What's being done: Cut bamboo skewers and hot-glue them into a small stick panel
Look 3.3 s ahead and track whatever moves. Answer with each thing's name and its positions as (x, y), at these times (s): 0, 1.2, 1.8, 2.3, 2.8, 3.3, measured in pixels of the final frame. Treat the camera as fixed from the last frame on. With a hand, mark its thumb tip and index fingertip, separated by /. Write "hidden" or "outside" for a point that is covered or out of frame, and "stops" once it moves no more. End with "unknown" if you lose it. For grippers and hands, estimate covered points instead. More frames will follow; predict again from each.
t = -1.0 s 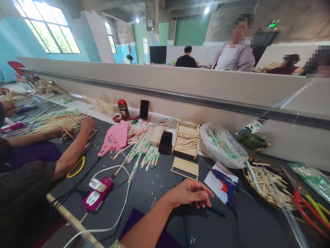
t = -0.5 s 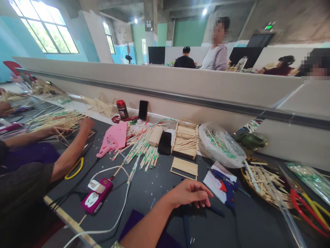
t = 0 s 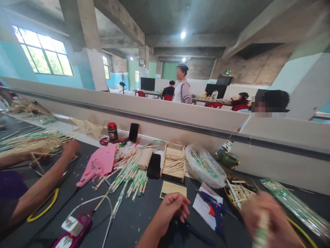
pair of bamboo sticks: (262, 231) (195, 194) (165, 189) (160, 187) (161, 189) (164, 191)
clear plastic wrapper with green print: (261, 234) (193, 197) (208, 173) (221, 154) hidden hidden
left hand: (183, 196)/(190, 205) (178, 190)/(182, 197) (158, 180)/(159, 178) (150, 177)/(151, 176) (152, 176)/(152, 176) (155, 178)/(156, 178)
right hand: (239, 196)/(235, 195) (204, 178)/(199, 181) (184, 208)/(188, 216) (228, 153)/(225, 151) (200, 161)/(198, 163) (205, 178)/(201, 176)

